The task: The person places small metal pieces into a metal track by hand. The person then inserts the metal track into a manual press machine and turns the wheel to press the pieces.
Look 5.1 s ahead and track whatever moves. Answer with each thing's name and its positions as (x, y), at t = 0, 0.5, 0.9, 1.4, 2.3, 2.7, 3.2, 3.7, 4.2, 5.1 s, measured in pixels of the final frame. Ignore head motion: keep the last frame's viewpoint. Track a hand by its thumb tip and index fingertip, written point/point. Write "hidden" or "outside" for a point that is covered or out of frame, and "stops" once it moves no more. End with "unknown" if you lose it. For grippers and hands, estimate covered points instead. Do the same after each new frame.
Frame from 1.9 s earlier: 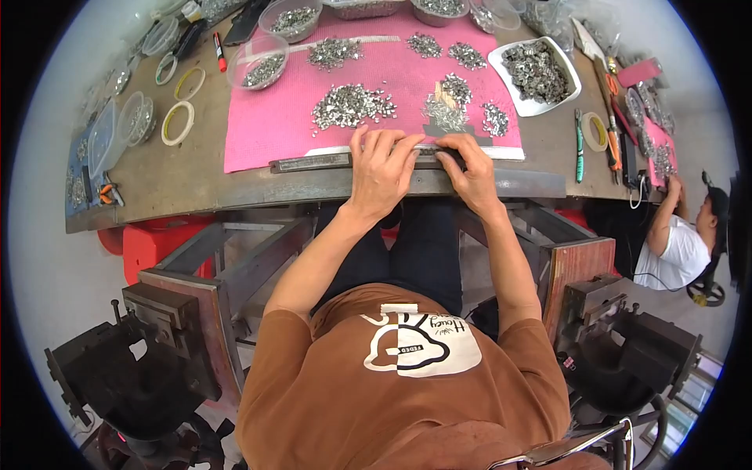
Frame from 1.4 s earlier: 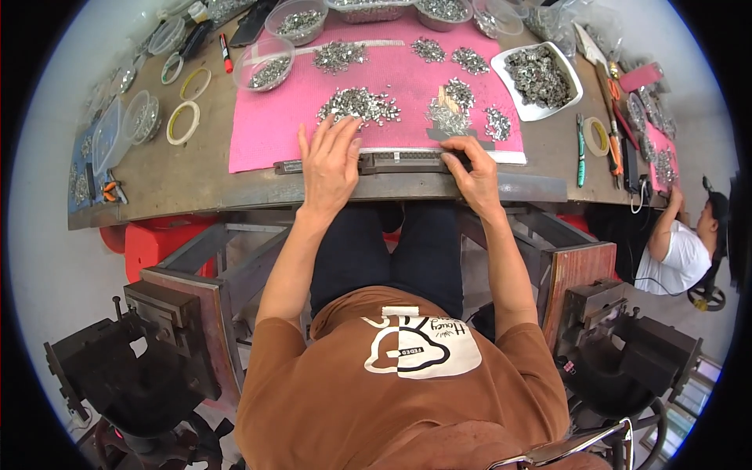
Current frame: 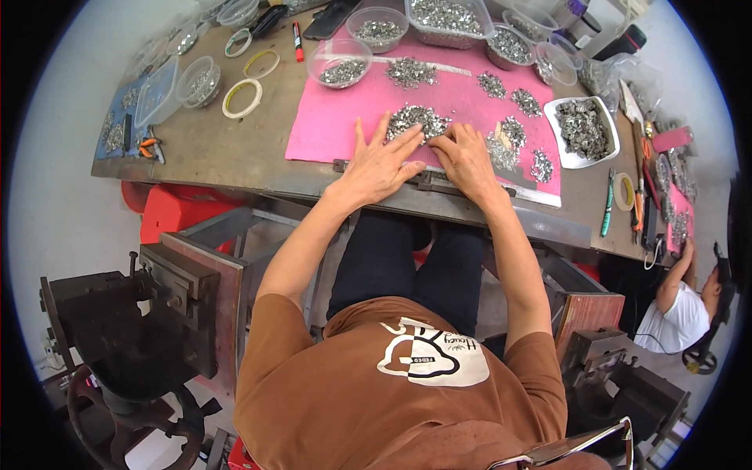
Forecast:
small silver metal piece: hidden (428, 145) (428, 148) (464, 176) hidden hidden hidden hidden hidden hidden
small silver metal piece: hidden hidden hidden hidden (445, 148) (444, 144) (467, 178) hidden hidden hidden
small silver metal piece: hidden hidden hidden hidden hidden hidden hidden hidden (422, 150) (462, 175)
left hand: (419, 164)/(417, 130) (398, 154)/(396, 148) (417, 163)/(416, 160) (413, 159)/(413, 154) (404, 154)/(404, 149) (406, 153)/(407, 148) (457, 182)/(457, 176) (411, 153)/(412, 148) (420, 153)/(414, 149) (455, 179)/(455, 173)
right hand: (438, 150)/(435, 142) (436, 149)/(435, 144) (433, 151)/(436, 148) (467, 182)/(472, 177) (450, 151)/(450, 145) (448, 147)/(450, 144) (472, 184)/(477, 178) (472, 188)/(474, 182) (459, 161)/(458, 155) (477, 189)/(482, 181)

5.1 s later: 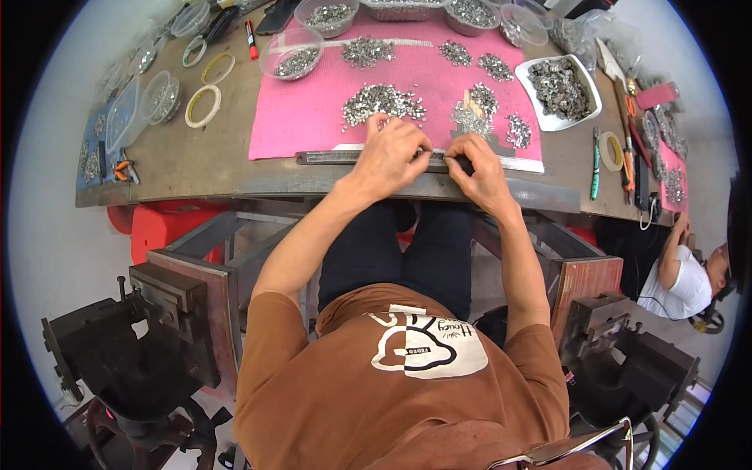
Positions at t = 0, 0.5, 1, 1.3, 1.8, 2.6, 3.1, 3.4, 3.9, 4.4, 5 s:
small silver metal piece: hidden hidden hidden hidden hidden (417, 121) (408, 120) (454, 147) (453, 156) hidden hidden
small silver metal piece: hidden hidden hidden hidden hidden hidden (372, 125) (370, 127) (370, 125) (415, 139) (455, 160)
left hand: (425, 155)/(424, 149) (421, 153)/(427, 146) (349, 137)/(354, 124) (343, 142)/(347, 125) (362, 134)/(362, 118) (369, 127)/(367, 122) (369, 129)/(366, 126) (365, 129)/(362, 127) (365, 128)/(363, 126) (409, 140)/(411, 137) (449, 160)/(449, 154)
right hand: (450, 162)/(453, 154) (452, 157)/(453, 148) (429, 158)/(437, 151) (423, 158)/(431, 151) (421, 133)/(423, 129) (423, 126)/(422, 122) (413, 123)/(415, 119) (459, 152)/(463, 147) (460, 160)/(460, 155) (476, 156)/(478, 151) (474, 157)/(476, 152)

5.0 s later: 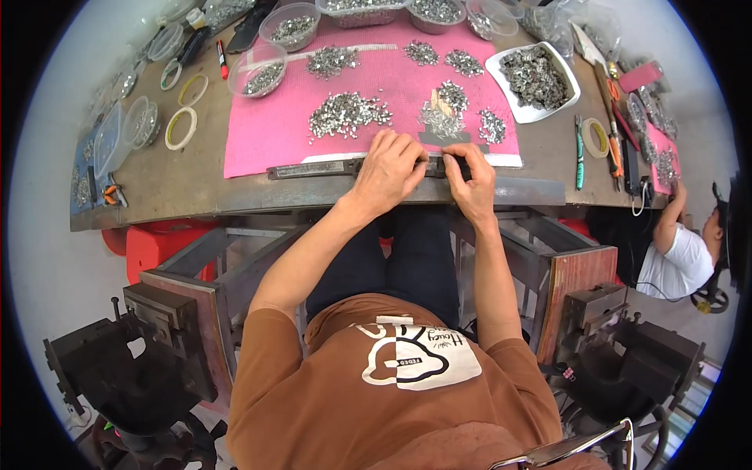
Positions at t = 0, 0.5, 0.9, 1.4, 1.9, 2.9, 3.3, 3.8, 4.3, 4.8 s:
left hand: (421, 162)/(420, 155) (373, 151)/(379, 140) (359, 161)/(363, 141) (354, 150)/(357, 135) (353, 154)/(346, 130) (360, 150)/(359, 129) (364, 145)/(363, 138) (377, 136)/(374, 131) (355, 135)/(353, 130) (348, 137)/(348, 132)
right hand: (447, 156)/(448, 151) (425, 161)/(436, 146) (436, 157)/(442, 152) (446, 144)/(451, 146) (459, 148)/(460, 149) (412, 145)/(400, 130) (410, 132)/(409, 124) (437, 128)/(435, 121) (588, 174)/(599, 173) (576, 161)/(576, 151)

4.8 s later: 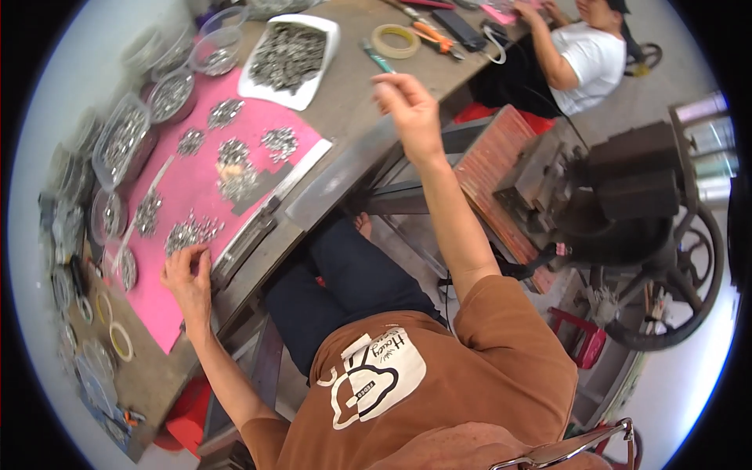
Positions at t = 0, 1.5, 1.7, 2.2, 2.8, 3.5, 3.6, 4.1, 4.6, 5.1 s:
small silver metal piece: hidden hidden hidden hidden hidden (216, 236) (220, 237) (242, 238) (241, 238) hidden
left hand: (206, 253)/(203, 249) (211, 246)/(207, 245) (210, 246)/(207, 246) (210, 246)/(207, 246) (216, 234)/(215, 233) (216, 240)/(213, 237) (220, 241)/(217, 238) (242, 243)/(236, 241) (239, 244)/(233, 240) (241, 237)/(230, 234)
right hand: (379, 89)/(373, 80) (283, 166)/(286, 171) (283, 169)/(287, 174) (282, 169)/(289, 175) (274, 211)/(268, 214) (252, 212)/(250, 208) (246, 205)/(244, 200) (238, 210)/(237, 203) (249, 235)/(244, 229) (235, 212)/(237, 207)

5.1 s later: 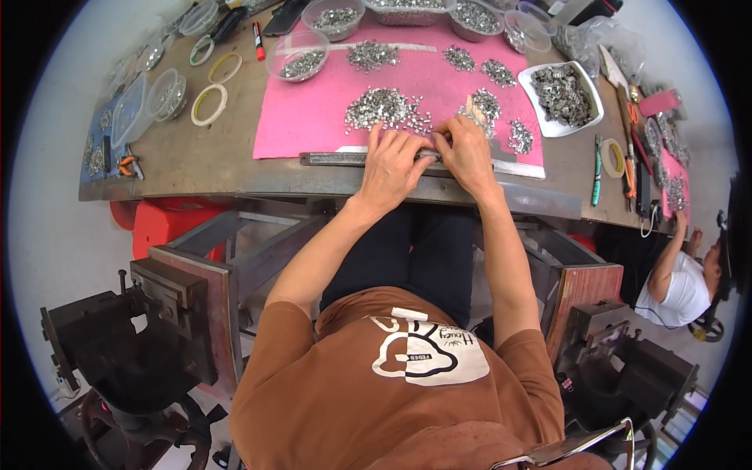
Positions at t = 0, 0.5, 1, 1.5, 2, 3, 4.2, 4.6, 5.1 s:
small silver metal piece: (432, 134) (434, 134) (438, 159) hidden hidden hidden hidden hidden hidden
left hand: (429, 155)/(425, 144) (414, 141)/(422, 122) (397, 135)/(396, 131) (408, 131)/(405, 127) (433, 164)/(428, 153) (434, 163)/(433, 152) (399, 140)/(397, 135) (404, 135)/(400, 130) (407, 134)/(404, 129)
right hand: (436, 135)/(440, 134) (437, 137)/(439, 132) (444, 162)/(444, 156) (440, 132)/(443, 127) (446, 157)/(446, 154) (450, 155)/(450, 150) (444, 138)/(444, 133) (436, 141)/(439, 136) (437, 142)/(439, 138)

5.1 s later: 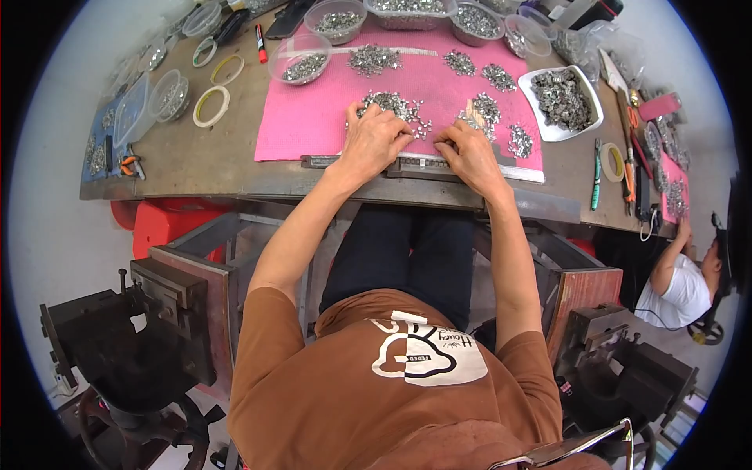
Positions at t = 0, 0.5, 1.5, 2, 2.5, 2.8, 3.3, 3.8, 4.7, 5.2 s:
small silver metal piece: hidden hidden hidden hidden hidden hidden hidden hidden (444, 123) (464, 162)
left hand: (408, 138)/(405, 133) (422, 146)/(419, 141) (422, 155)/(432, 146) (381, 150)/(388, 140) (381, 150)/(387, 141) (382, 151)/(387, 142) (380, 149)/(385, 140) (391, 155)/(400, 145) (397, 150)/(401, 141) (397, 148)/(402, 139)
right hand: (438, 146)/(440, 142) (462, 147)/(465, 144) (501, 169)/(509, 154) (617, 245)/(606, 223) (531, 180)/(529, 183) (531, 180)/(529, 183) (529, 178)/(528, 183) (537, 187)/(533, 190) (447, 126)/(449, 122) (468, 164)/(471, 160)

